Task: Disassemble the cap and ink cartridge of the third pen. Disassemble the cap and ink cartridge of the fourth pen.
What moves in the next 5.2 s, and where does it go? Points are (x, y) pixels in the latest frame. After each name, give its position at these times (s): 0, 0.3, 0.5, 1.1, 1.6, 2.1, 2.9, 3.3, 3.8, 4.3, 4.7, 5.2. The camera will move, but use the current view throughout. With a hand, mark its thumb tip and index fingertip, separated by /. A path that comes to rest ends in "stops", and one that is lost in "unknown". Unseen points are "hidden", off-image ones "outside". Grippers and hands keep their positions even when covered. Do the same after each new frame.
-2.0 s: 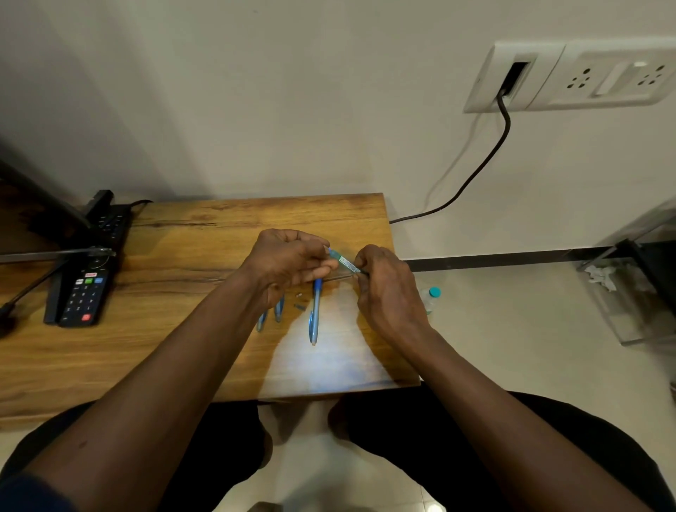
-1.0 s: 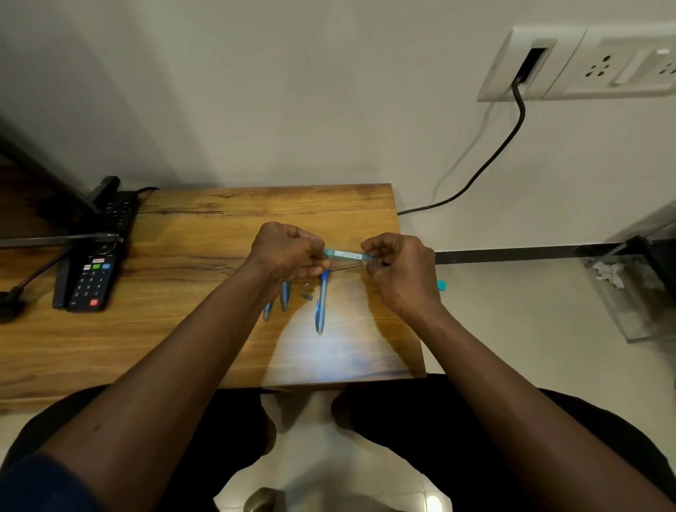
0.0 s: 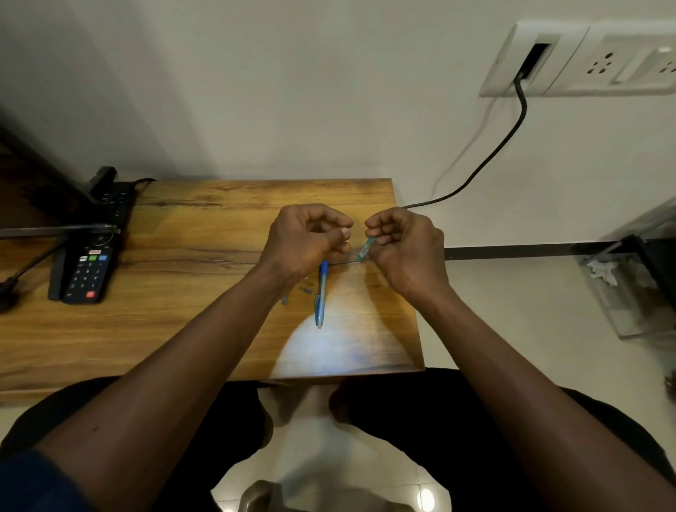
teal pencil lead case: (365, 249) (359, 245) (357, 248) (355, 251) (365, 267) (367, 279) hidden hidden hidden (367, 289) stops
blue mechanical pencil: (321, 295) (321, 295) (321, 295) (321, 295) (321, 295) (321, 295) (321, 295) (321, 295) (321, 287) (331, 258) (332, 249) (335, 246)
small blue lead case cap: hidden (352, 231) (356, 236) (352, 240) (359, 239) (363, 258) hidden hidden hidden hidden hidden hidden
left hand: (344, 234)/(347, 227) (347, 235)/(353, 225) (349, 237)/(355, 227) (341, 238)/(353, 233) (350, 230)/(346, 216) (343, 229)/(345, 228) (305, 274)/(304, 260) (301, 295)/(305, 275) (302, 289)/(308, 285) (297, 276)/(302, 271) (280, 254)/(294, 254) (306, 276)/(303, 273)
right hand: (377, 248)/(368, 226) (363, 248)/(360, 230) (362, 248)/(361, 224) (353, 244)/(359, 222) (360, 247)/(362, 230) (367, 265)/(369, 262) (330, 252)/(337, 256) (314, 276)/(326, 271) (316, 281)/(326, 264) (329, 241)/(333, 238) (337, 236)/(334, 237) (341, 235)/(336, 236)

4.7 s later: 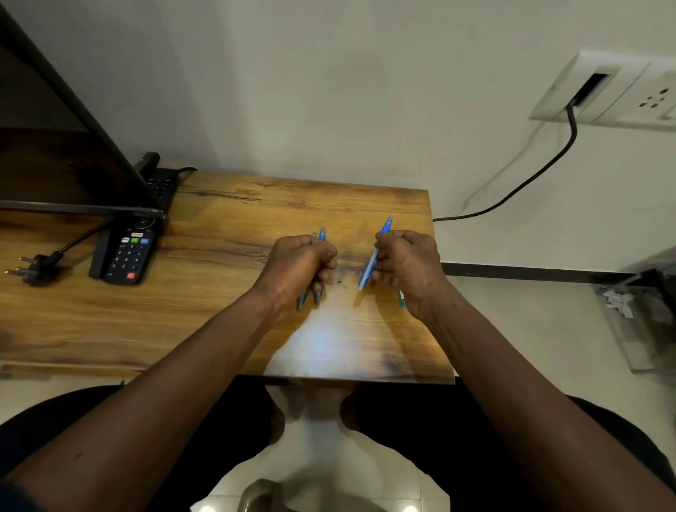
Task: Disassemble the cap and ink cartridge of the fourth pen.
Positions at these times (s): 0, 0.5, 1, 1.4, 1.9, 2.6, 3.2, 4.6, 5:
blue mechanical pencil: (375, 254) (379, 251) (384, 248) (390, 239) (388, 241) (392, 237) (387, 239) (417, 224) (431, 227)
left hand: (322, 254)/(336, 255) (344, 278)/(341, 275) (339, 277)/(343, 276) (346, 253)/(345, 255) (350, 257)/(352, 247) (350, 249)/(349, 238) (347, 248)/(345, 236) (374, 256)/(365, 232) (398, 294)/(396, 298)
right hand: (378, 242)/(375, 243) (383, 241)/(377, 242) (387, 240)/(385, 241) (393, 235)/(388, 233) (391, 239)/(389, 239) (393, 236)/(390, 236) (387, 241)/(385, 238) (416, 226)/(416, 224) (426, 229)/(426, 227)

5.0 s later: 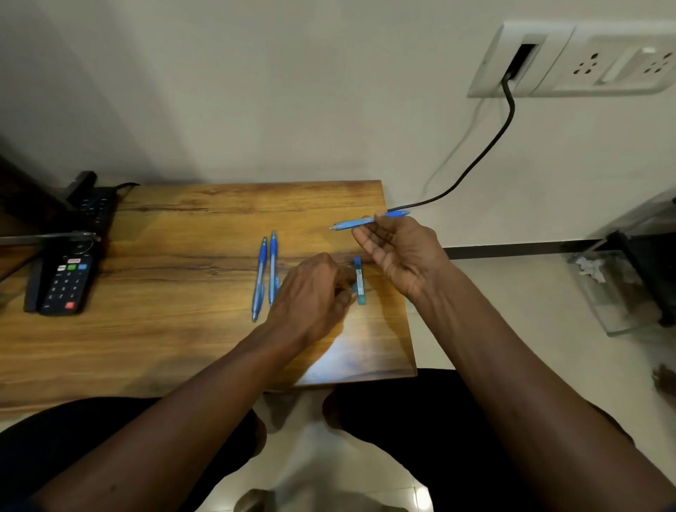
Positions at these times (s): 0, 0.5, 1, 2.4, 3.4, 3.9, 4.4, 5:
blue mechanical pencil: (370, 221) (374, 221) (366, 217) (279, 177) (333, 170) (330, 165) stops
left hand: (352, 291)/(349, 296) (349, 286)/(344, 285) (319, 231)/(313, 231) (230, 173)/(230, 166) (279, 199)/(270, 184) (300, 181)/(304, 179) (299, 178)/(303, 176) (295, 181)/(297, 174)
right hand: (371, 221)/(370, 220) (375, 220)/(375, 219) (367, 220)/(366, 218) (312, 186)/(315, 194) (398, 137)/(363, 154) (389, 141)/(363, 156) (390, 135)/(367, 155) (387, 132)/(364, 154)

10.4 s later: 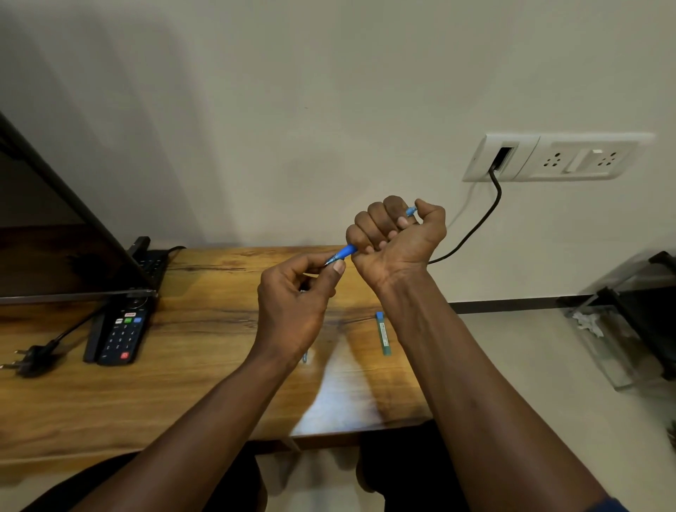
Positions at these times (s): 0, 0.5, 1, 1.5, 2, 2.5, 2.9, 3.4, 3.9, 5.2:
right hand: (409, 202)/(400, 228) (410, 202)/(395, 228) (412, 204)/(397, 229) (409, 207)/(399, 230) (412, 209)/(400, 231) (414, 207)/(400, 231) (411, 204)/(400, 229) (417, 203)/(403, 229) (417, 202)/(409, 229) (424, 209)/(407, 231)

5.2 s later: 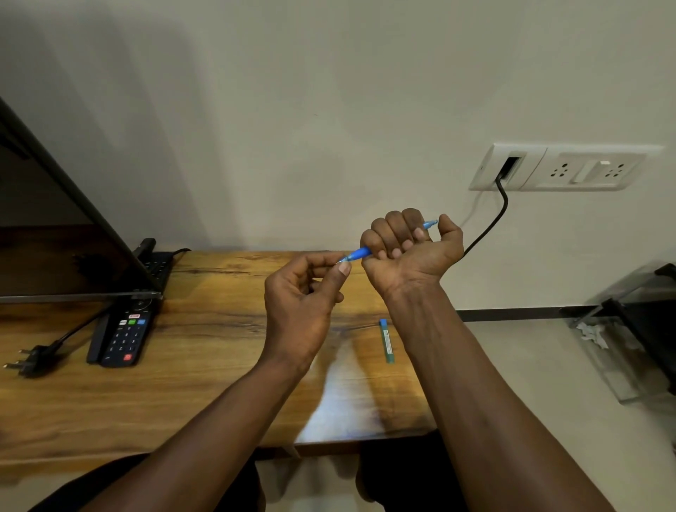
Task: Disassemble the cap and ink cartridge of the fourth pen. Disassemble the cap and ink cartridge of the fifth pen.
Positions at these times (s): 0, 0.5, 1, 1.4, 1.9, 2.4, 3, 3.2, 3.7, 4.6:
blue mechanical pencil: (388, 242) (389, 242) (381, 242) (374, 241) (374, 240) (371, 241) (370, 241) (365, 241) (325, 253) (209, 307)
left hand: (343, 266)/(341, 258) (342, 265)/(342, 258) (335, 264)/(335, 259) (329, 262)/(329, 257) (316, 260)/(338, 251) (321, 260)/(336, 253) (324, 262)/(332, 257) (316, 254)/(333, 259) (300, 291)/(308, 288) (204, 335)/(199, 338)
right hand: (432, 217)/(415, 239) (430, 219)/(418, 239) (420, 217)/(409, 237) (415, 221)/(399, 238) (416, 222)/(404, 239) (411, 221)/(401, 239) (413, 218)/(397, 237) (411, 212)/(391, 231) (335, 201)/(313, 219) (295, 328)/(307, 306)

